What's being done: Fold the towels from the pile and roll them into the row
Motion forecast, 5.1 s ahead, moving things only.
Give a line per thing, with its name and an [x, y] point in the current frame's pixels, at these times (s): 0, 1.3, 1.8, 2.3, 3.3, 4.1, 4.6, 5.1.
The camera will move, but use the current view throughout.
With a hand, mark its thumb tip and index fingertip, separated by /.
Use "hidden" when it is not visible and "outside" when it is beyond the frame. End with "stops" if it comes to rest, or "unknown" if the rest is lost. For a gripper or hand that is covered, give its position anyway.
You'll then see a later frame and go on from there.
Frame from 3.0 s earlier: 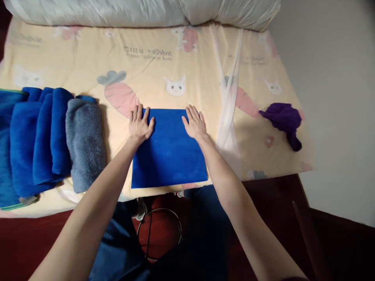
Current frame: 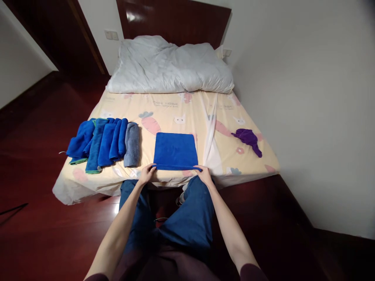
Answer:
left hand: [156, 167]/[157, 166] [156, 163]/[156, 165] [156, 162]/[156, 164] [156, 162]/[156, 165] [156, 162]/[154, 163] [157, 170]/[162, 162] [153, 174]/[161, 166] [154, 168]/[156, 166]

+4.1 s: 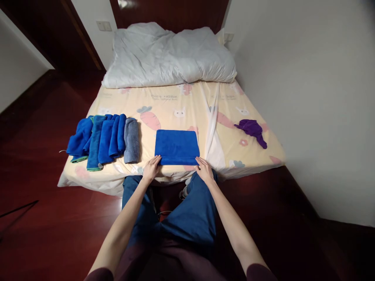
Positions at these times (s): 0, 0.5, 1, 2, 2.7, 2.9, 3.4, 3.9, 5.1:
blue towel: [177, 148] [176, 150] [175, 150] [175, 155] stops
left hand: [157, 166]/[162, 157] [154, 170]/[162, 161] [155, 164]/[156, 161] [153, 161]/[153, 163] [153, 162]/[151, 162] [154, 162]/[151, 160] [154, 162]/[157, 162] [157, 169]/[158, 160] [153, 161]/[153, 164]
right hand: [198, 166]/[194, 157] [199, 167]/[193, 161] [198, 164]/[196, 161] [197, 161]/[197, 165] [197, 162]/[197, 163] [197, 162]/[197, 161] [199, 164]/[193, 162] [196, 169]/[193, 161] [197, 162]/[197, 160]

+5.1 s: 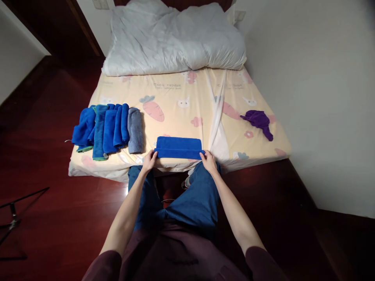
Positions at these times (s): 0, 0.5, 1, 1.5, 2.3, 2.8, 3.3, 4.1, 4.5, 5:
left hand: [157, 152]/[157, 155] [157, 152]/[157, 153] [157, 154]/[156, 151] [158, 154]/[156, 151] [158, 154]/[160, 151] [157, 159]/[160, 151] [158, 154]/[158, 152] [157, 150]/[156, 148] [158, 150]/[158, 144] [162, 163]/[162, 163]

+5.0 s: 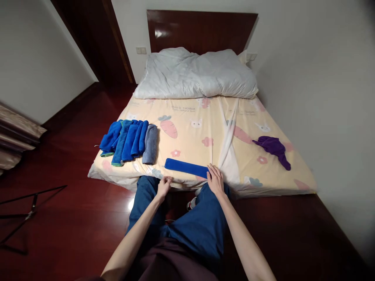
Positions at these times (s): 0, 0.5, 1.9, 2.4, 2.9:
blue towel: [187, 168] [188, 167] [159, 138] [161, 141] [160, 143]
right hand: [207, 172]/[205, 165] [192, 174]/[194, 165] [157, 154]/[159, 150] [156, 156]/[158, 151] unknown

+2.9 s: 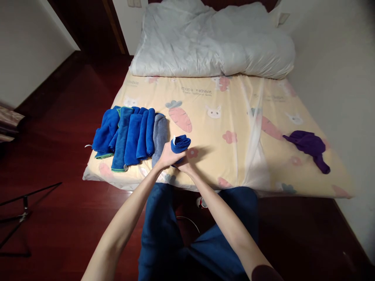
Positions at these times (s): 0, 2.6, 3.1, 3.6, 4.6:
blue towel: [180, 148] [171, 142] stops
purple towel: [308, 144] [284, 182] [292, 217] outside outside
left hand: [186, 151]/[181, 150] [244, 213]/[242, 197] unknown

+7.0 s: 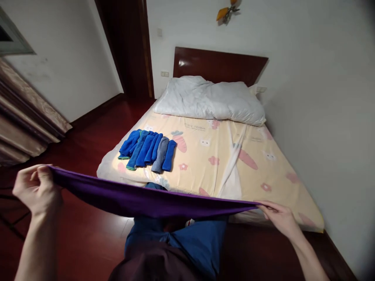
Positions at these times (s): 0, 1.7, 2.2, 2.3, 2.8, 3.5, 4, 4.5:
purple towel: [155, 203] [247, 142] [226, 163] [225, 166] [223, 169] stops
left hand: [51, 164]/[52, 167] [191, 113]/[189, 115] [185, 160]/[183, 162] [183, 164]/[181, 166] [179, 174]/[179, 175] [215, 174]/[215, 167] [211, 172]/[210, 164] unknown
right hand: [257, 206]/[254, 203] [354, 159]/[353, 154] [284, 191]/[281, 192] [281, 198]/[277, 199] [284, 210]/[280, 207] [218, 172]/[219, 166] [230, 175]/[232, 169] [261, 183]/[268, 181]

